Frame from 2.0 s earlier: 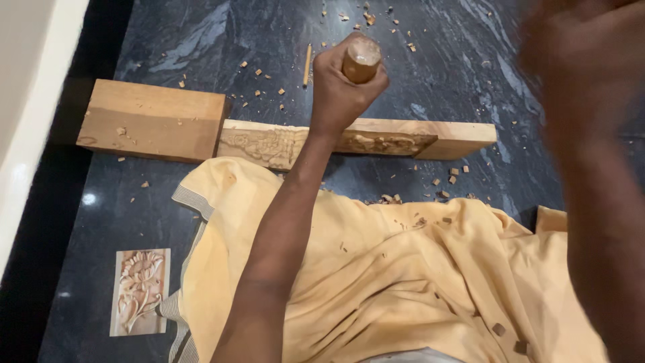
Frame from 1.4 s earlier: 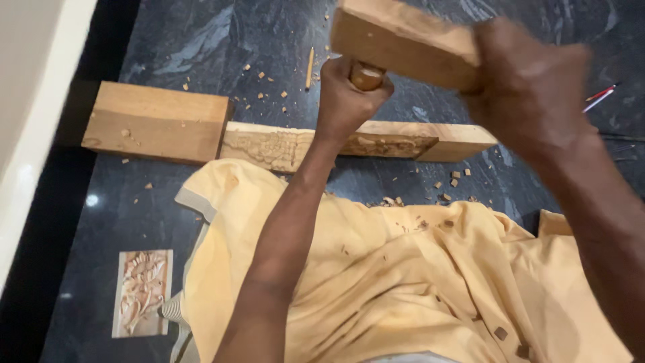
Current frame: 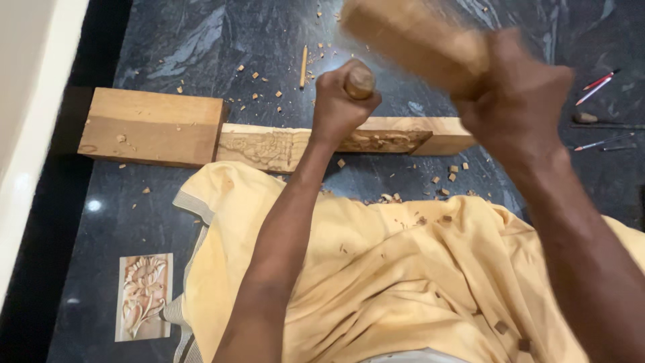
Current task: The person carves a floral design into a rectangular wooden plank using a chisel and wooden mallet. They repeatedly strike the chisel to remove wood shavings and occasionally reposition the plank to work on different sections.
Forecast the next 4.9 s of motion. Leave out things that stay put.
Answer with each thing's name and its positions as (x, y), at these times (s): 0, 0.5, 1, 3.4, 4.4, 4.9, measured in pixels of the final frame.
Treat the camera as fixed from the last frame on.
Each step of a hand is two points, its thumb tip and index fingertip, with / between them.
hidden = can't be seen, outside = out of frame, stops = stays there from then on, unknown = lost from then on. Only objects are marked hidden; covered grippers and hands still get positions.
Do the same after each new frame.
wood-handled chisel: (358, 87) (316, 61) (318, 63) (350, 78) (329, 74) (328, 80)
wooden block mallet: (433, 50) (582, 113) (580, 126) hidden hidden hidden
left hand: (382, 85)/(375, 78) (340, 19)/(340, 13) (345, 19)/(340, 32) (374, 76)/(367, 71) (356, 64)/(350, 60) (355, 70)/(350, 68)
right hand: (464, 74)/(482, 58) (516, 124)/(549, 129) (516, 138)/(543, 142) unknown

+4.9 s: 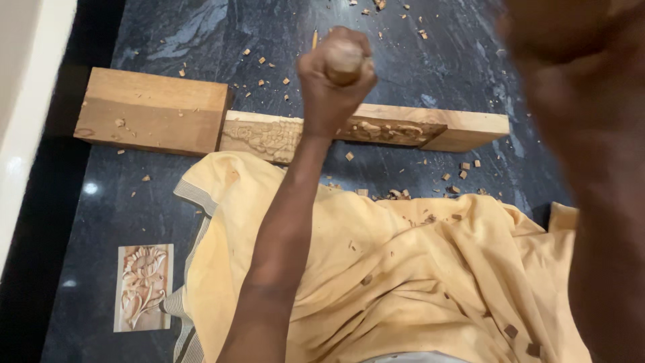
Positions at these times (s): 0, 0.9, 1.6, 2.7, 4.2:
wood-handled chisel: (342, 69) (360, 73) (371, 67) (355, 79) (255, 67)
wooden block mallet: hidden hidden (465, 28) (400, 55) (402, 83)
left hand: (371, 59)/(366, 57) (385, 71)/(381, 65) (396, 66)/(392, 54) (387, 71)/(380, 58) (256, 16)/(249, 15)
right hand: (514, 76)/(537, 48) (514, 59)/(554, 28) (479, 65)/(507, 33) (456, 79)/(483, 45) (393, 133)/(414, 101)

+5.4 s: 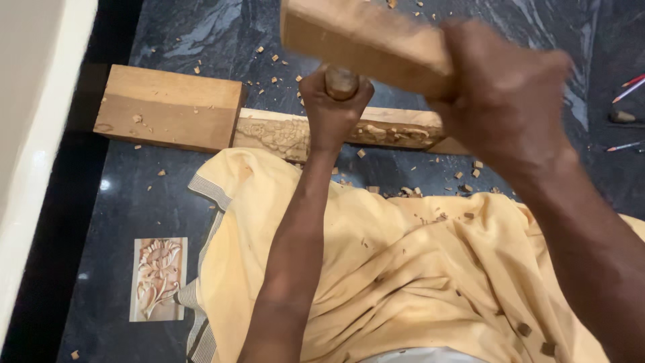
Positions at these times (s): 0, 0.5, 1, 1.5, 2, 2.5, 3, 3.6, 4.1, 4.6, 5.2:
wood-handled chisel: (341, 87) (346, 82) (336, 78) (351, 82) (338, 81) (348, 91) (347, 87) (350, 87) (348, 85) (349, 85) (320, 92)
wooden block mallet: (388, 50) (447, 27) (433, 29) (420, 30) (456, 25) (387, 71) (385, 61) (472, 31) (474, 35) (376, 47) (372, 69)
right hand: (438, 80)/(450, 37) (464, 59)/(484, 29) (501, 85)/(538, 17) (463, 69)/(459, 17) (467, 76)/(475, 20) (447, 82)/(441, 34) (442, 72)/(436, 28) (464, 68)/(466, 27) (450, 61)/(468, 8) (431, 81)/(419, 32) (422, 88)/(407, 36)

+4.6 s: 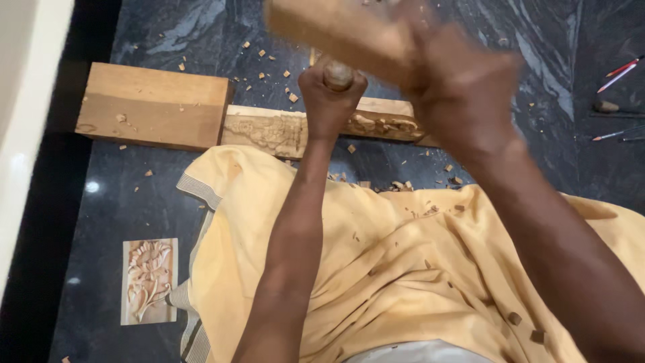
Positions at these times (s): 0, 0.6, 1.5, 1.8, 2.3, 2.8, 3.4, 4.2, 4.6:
wood-handled chisel: (338, 80) (309, 87) (269, 98) (244, 100) (236, 102) (242, 101) (243, 101) (235, 105) (251, 99)
wooden block mallet: (363, 40) (360, 63) (553, 95) (524, 136) stops
plank with floral carving: (411, 122) (411, 122) (411, 122) (411, 122) (416, 123) (416, 145) (410, 132) (391, 82) (407, 154)
left hand: (362, 73)/(352, 63) (366, 77)/(351, 79) (228, 64)/(234, 60) (184, 78)/(196, 73) (172, 83)/(185, 79) (178, 82)/(190, 77) (179, 81)/(191, 76) (172, 78)/(187, 77) (190, 71)/(202, 71)
right hand: (419, 74)/(405, 24) (411, 81)/(393, 28) (521, 133)/(559, 109) (513, 155)/(537, 143) (368, 138)/(385, 110) (386, 155)/(389, 120) (426, 163)/(440, 99) (397, 128)/(386, 60) (409, 198)/(400, 131)

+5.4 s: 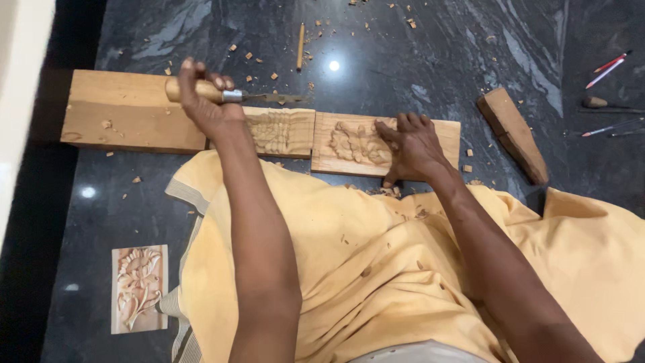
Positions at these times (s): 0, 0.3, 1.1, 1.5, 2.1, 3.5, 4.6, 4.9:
wood-handled chisel: (235, 96) (231, 102) (328, 67) (391, 110) (380, 111) (396, 111) (377, 105) (373, 106)
wooden block mallet: (514, 135) (514, 135) (508, 129) (505, 142) (569, 133) (523, 115) (515, 97) (483, 104)
left hand: (186, 64)/(192, 69) (180, 73)/(188, 72) (357, 62)/(339, 33) (443, 116)/(443, 84) (420, 107)/(426, 89) (438, 107)/(442, 90) (410, 99)/(415, 88) (419, 91)/(416, 85)
right hand: (385, 187)/(377, 125) (375, 185)/(373, 120) (500, 155)/(519, 135) (492, 160)/(499, 156) (545, 143)/(561, 134) (485, 137)/(510, 128) (464, 135)/(490, 116) (459, 142)/(483, 126)

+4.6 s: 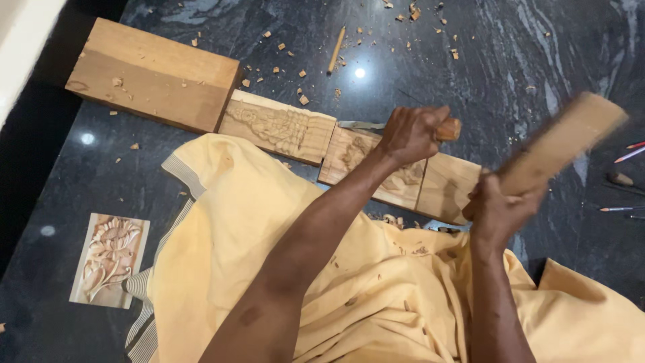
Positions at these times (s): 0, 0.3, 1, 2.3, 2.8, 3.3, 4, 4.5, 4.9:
wood-handled chisel: (397, 127) (393, 128) (244, 48) (259, 53) (294, 40) (254, 145) (250, 140) (398, 266) (422, 221)
wooden block mallet: (544, 158) (507, 155) (550, 226) stops
plank with floral carving: (400, 172) (400, 172) (399, 174) (400, 183) (427, 156) (430, 133) (529, 149) (551, 186) (553, 186)
left hand: (433, 130)/(440, 120) (443, 125)/(442, 118) (247, 9)/(239, 1) (269, 16)/(261, 8) (316, 34)/(313, 21) (294, 173)/(314, 125) (305, 158)/(323, 113) (422, 281)/(506, 262) (413, 229)/(492, 167)
right hand: (478, 180)/(509, 167) (471, 184)/(498, 174) (383, 213)/(390, 137) (381, 223)/(387, 157) (404, 193)/(410, 130) (409, 164)/(414, 104) (581, 160)/(522, 122) (598, 207)/(498, 128) (592, 199)/(519, 127)

